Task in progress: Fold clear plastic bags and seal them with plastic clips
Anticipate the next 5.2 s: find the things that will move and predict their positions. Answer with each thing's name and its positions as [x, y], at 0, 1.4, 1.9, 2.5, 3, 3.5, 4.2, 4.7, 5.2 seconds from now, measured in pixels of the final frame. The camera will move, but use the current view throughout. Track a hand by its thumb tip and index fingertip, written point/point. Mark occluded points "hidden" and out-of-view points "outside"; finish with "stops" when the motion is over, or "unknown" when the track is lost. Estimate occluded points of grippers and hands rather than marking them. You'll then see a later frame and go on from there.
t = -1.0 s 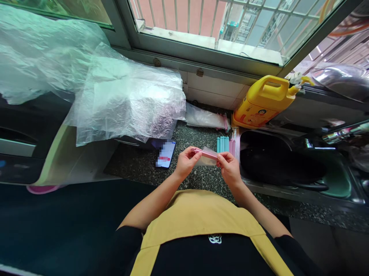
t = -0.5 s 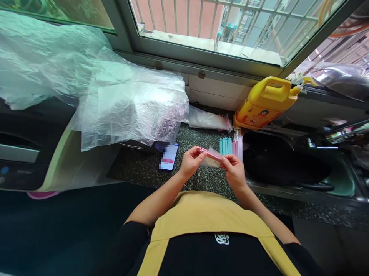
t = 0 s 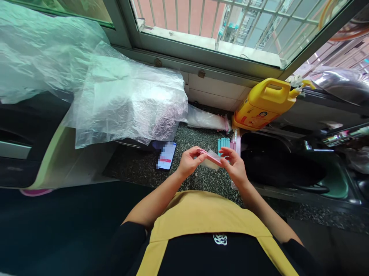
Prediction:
pink sealing clip: [212, 158] [207, 160] [207, 156] [205, 154] [204, 152] [207, 143] [207, 141] [211, 132] [207, 138]
folded clear plastic bag: [210, 162] [204, 169] [204, 167] [203, 166] [205, 160] [209, 152] [203, 155] [206, 147] [200, 152]
left hand: [208, 153]/[206, 156] [208, 156]/[204, 159] [209, 154]/[204, 157] [206, 151]/[202, 156] [205, 147]/[201, 153] [208, 157]/[205, 156] [205, 152]/[204, 144] [204, 131]/[201, 130] [203, 136]/[199, 136]
right hand: [218, 158]/[219, 151] [204, 162]/[206, 167] [205, 160]/[206, 165] [203, 157]/[204, 164] [205, 157]/[207, 160] [212, 147]/[213, 150] [212, 145]/[213, 147] [206, 152]/[207, 154] [215, 147]/[215, 136]

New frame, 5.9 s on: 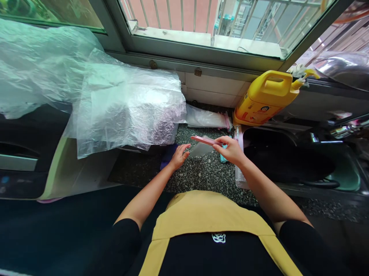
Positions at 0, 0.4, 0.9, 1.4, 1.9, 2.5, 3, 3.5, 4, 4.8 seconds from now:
pink sealing clip: [206, 141] [218, 125] [231, 114] [223, 118] stops
folded clear plastic bag: [201, 150] [205, 141] [213, 122] [208, 120] [206, 122] [197, 120] stops
clear plastic bag: [157, 107] [157, 107] [157, 107] [157, 107] [157, 107] [157, 107] [157, 107] [156, 107] [156, 106] [206, 125]
left hand: [192, 151]/[192, 146] [202, 144]/[199, 144] [198, 118]/[198, 118] [195, 112]/[195, 111] [194, 116]/[194, 114] [204, 134]/[205, 133] [147, 104]/[144, 96] [152, 106]/[148, 98] [153, 106]/[149, 98] [187, 123]/[195, 118]
right hand: [213, 145]/[212, 146] [224, 131]/[224, 132] [230, 118]/[231, 123] [222, 120]/[223, 120] [222, 123]/[222, 123] [196, 105]/[194, 106] [176, 105]/[175, 102] [175, 100]/[173, 97] [172, 94]/[172, 97] [225, 163]/[225, 167]

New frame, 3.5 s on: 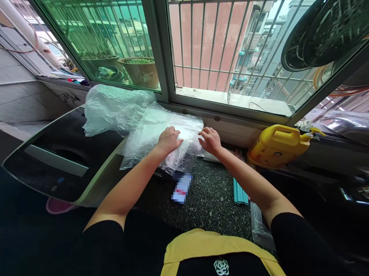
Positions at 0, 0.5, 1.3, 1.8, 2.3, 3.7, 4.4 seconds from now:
clear plastic bag: [183, 141] [184, 141] [225, 162] [234, 191] [234, 211] [236, 223] [209, 199]
left hand: [181, 140]/[179, 134] [181, 141]/[180, 134] [211, 158]/[216, 156] [231, 199]/[241, 204] [213, 191]/[222, 190] [237, 196]/[232, 197] [205, 163]/[200, 164]
right hand: [198, 138]/[197, 135] [198, 134]/[196, 135] [241, 199]/[240, 202] [258, 170]/[242, 171] [256, 180]/[248, 183] [253, 216]/[254, 222] [235, 205]/[232, 196]

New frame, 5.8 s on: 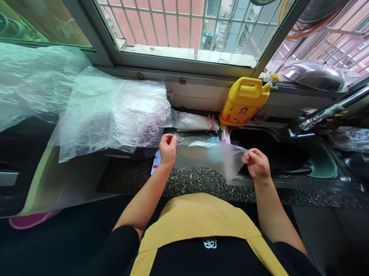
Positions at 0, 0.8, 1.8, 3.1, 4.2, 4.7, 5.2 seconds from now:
clear plastic bag: [209, 156] [213, 163] [217, 157] [223, 158] [194, 157] [199, 156] [196, 148]
left hand: [175, 135]/[172, 137] [185, 149]/[180, 152] [206, 158]/[204, 148] [214, 166]/[212, 162] [179, 151]/[177, 150] [184, 159]/[183, 158] [187, 158]/[185, 160]
right hand: [247, 152]/[249, 155] [248, 153]/[253, 159] [244, 155]/[246, 160] [238, 156]/[240, 158] [202, 154]/[209, 157] [210, 147]/[214, 151] [207, 154]/[210, 157]

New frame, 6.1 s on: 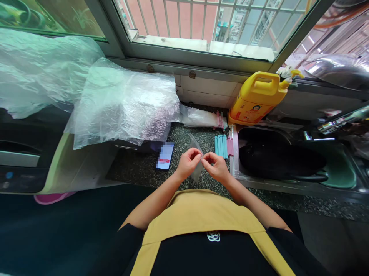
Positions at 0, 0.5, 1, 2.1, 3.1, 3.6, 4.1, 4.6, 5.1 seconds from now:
left hand: [202, 155]/[200, 157] [200, 160]/[200, 156] [193, 155]/[195, 158] [185, 147]/[184, 147] [200, 146]/[198, 143] [188, 137]/[186, 136] [204, 134]/[202, 139] stops
right hand: [200, 160]/[203, 163] [202, 157]/[204, 160] [203, 157]/[203, 156] [215, 142]/[218, 143] [201, 147]/[203, 149] [210, 137]/[211, 139] [219, 139]/[218, 140] [216, 151]/[215, 157] [218, 147]/[218, 144]

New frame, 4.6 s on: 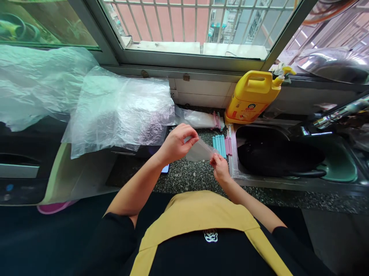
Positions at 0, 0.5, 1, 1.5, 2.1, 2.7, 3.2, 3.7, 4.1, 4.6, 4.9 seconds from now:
clear plastic bag: [199, 151] [198, 150] [197, 150] [195, 151] [194, 153] [193, 156] [198, 153] [199, 147] [197, 145] [197, 143] [195, 142]
left hand: [198, 137]/[196, 142] [197, 138]/[195, 142] [196, 138]/[194, 142] [194, 138]/[193, 142] [194, 140]/[194, 144] [198, 141]/[198, 145] [192, 149]/[189, 135] [188, 138]/[184, 139] [186, 133]/[182, 136] [190, 136]/[190, 136] [192, 136]/[191, 135]
right hand: [213, 152]/[213, 158] [215, 147]/[215, 144] [199, 155]/[201, 147] [206, 157]/[207, 151] [208, 161]/[209, 165] [201, 158]/[202, 153] [211, 146]/[213, 150] [217, 138]/[219, 139] [213, 137]/[216, 137] [202, 143]/[204, 132] [198, 137]/[199, 141]

